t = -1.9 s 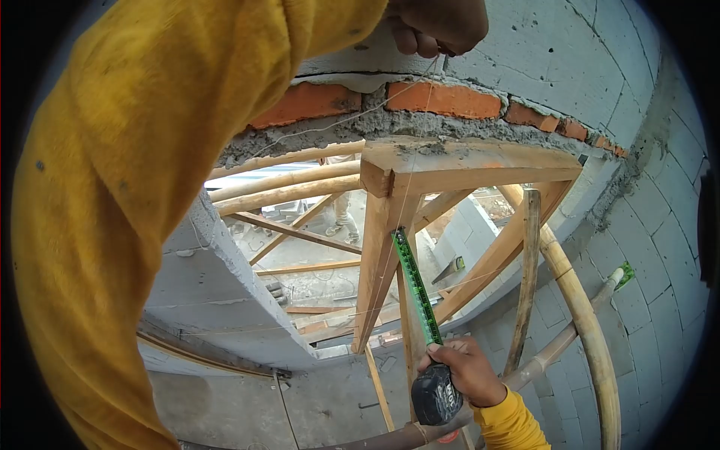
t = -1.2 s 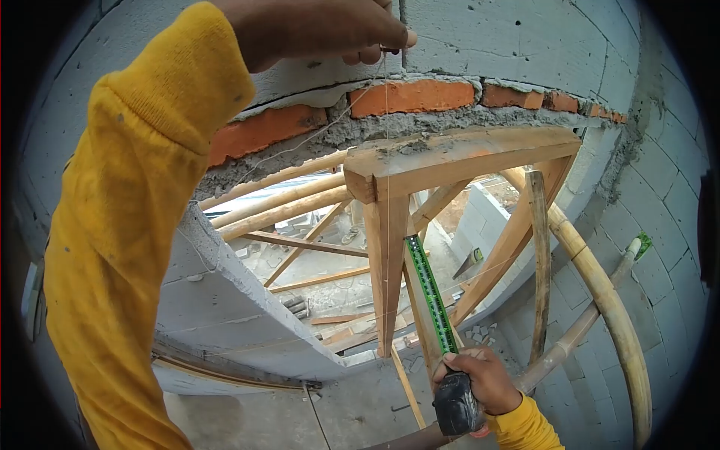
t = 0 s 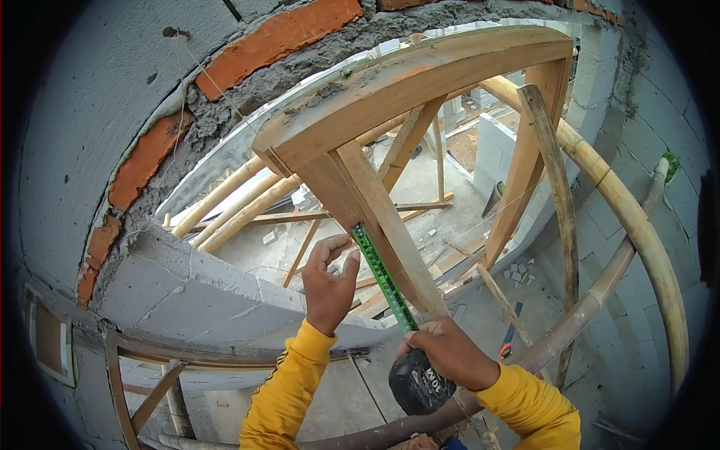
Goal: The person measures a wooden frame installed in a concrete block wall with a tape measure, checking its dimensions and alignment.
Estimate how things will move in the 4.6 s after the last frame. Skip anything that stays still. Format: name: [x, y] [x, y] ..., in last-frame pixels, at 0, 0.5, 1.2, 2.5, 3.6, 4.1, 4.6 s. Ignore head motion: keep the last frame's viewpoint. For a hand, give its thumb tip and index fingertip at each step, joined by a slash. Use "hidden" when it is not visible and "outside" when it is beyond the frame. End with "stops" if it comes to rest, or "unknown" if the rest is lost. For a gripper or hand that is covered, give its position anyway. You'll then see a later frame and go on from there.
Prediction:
black tape measure with green blade: [420, 379] [411, 381] [406, 381] [416, 420] [382, 405] [368, 393] [368, 391]
left hand: [357, 255]/[348, 240] [355, 253]/[351, 242] [355, 254]/[351, 244] [303, 325]/[303, 298] [386, 426]/[388, 419] stops
right hand: [413, 343]/[402, 354] [406, 339]/[401, 353] [405, 341]/[399, 356] [403, 387]/[410, 392] [377, 345]/[395, 364] [363, 335]/[380, 358] [367, 343]/[377, 354]

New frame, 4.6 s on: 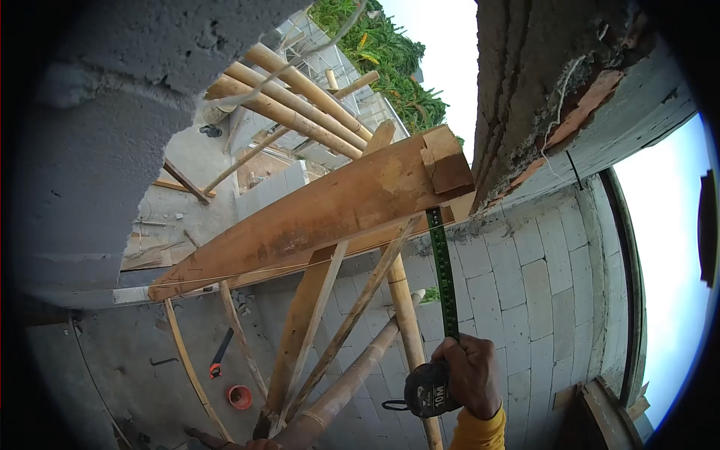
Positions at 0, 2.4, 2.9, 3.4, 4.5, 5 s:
black tape measure with green blade: [432, 387] hidden hidden hidden [456, 397] [454, 403]

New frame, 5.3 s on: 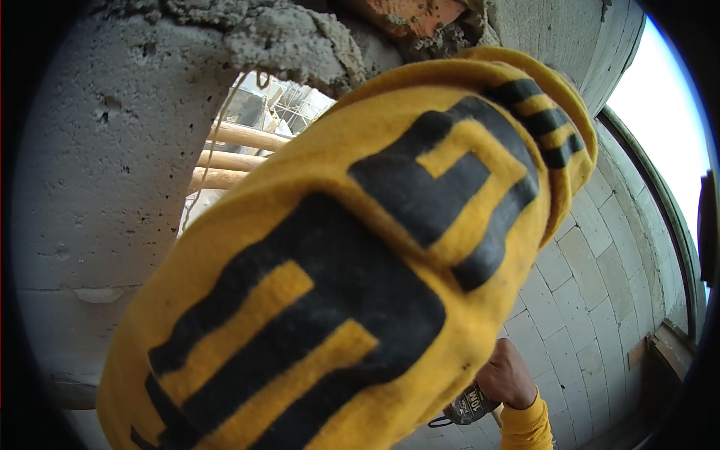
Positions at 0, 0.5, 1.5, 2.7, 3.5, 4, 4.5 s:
left hand: [557, 164]/[552, 160] [553, 166]/[549, 164] [548, 169]/[547, 170] [540, 166]/[542, 169] [537, 162]/[540, 168] [524, 149]/[528, 157] unknown

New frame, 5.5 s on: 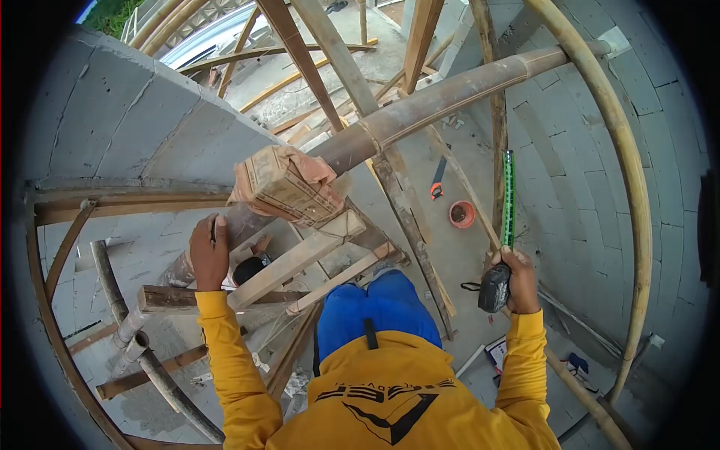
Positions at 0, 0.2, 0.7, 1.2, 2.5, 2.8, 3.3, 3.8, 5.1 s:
black tape measure with green blade: [495, 286] [501, 283] [489, 283] [459, 333] [467, 340] [468, 338] [460, 363] [450, 375] hidden
left hand: [223, 221]/[214, 220] [226, 216]/[219, 220] [214, 213]/[202, 214] [242, 258]/[227, 245] [344, 300]/[338, 294] [398, 306]/[399, 302] [440, 305]/[434, 291] [444, 311]/[433, 299] unknown
right hand: [506, 246]/[497, 262] [511, 243]/[502, 260] [499, 250]/[493, 261] [470, 313]/[465, 319] [479, 329]/[473, 332] [475, 327]/[471, 330] [469, 356]/[464, 357] [457, 371]/[454, 371] unknown

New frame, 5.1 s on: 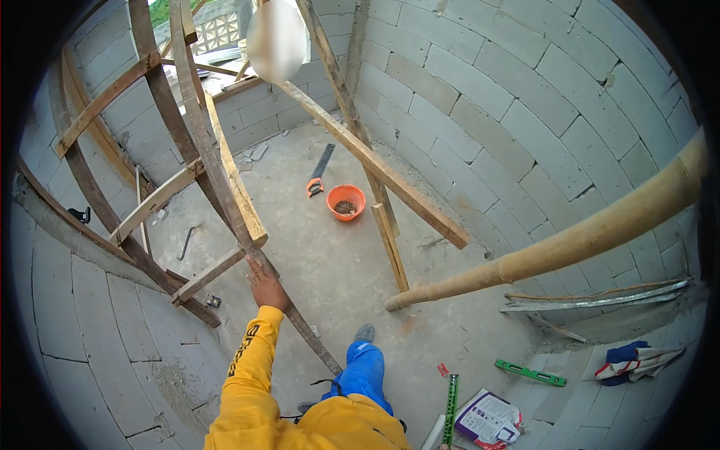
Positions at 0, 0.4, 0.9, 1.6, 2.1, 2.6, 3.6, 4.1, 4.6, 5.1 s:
black tape measure with green blade: hidden [456, 305] [366, 158] [266, 101] [223, 93] [214, 110] [214, 106] [211, 93] [204, 98] [201, 108]

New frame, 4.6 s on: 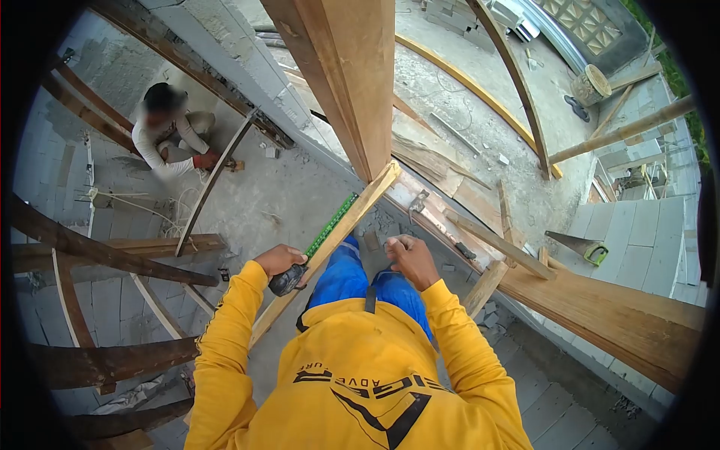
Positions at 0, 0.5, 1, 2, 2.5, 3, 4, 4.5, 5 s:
black tape measure with green blade: [288, 278] [293, 255] [291, 250] [288, 245] [288, 246] [288, 245] hidden hidden [203, 174]
left hand: [305, 257]/[306, 264] [309, 237]/[309, 242] [309, 231]/[310, 239] [306, 226]/[306, 236] stops
right hand: [393, 240]/[389, 245] [404, 229]/[401, 235] [411, 231]/[407, 237] [414, 227]/[410, 233] stops

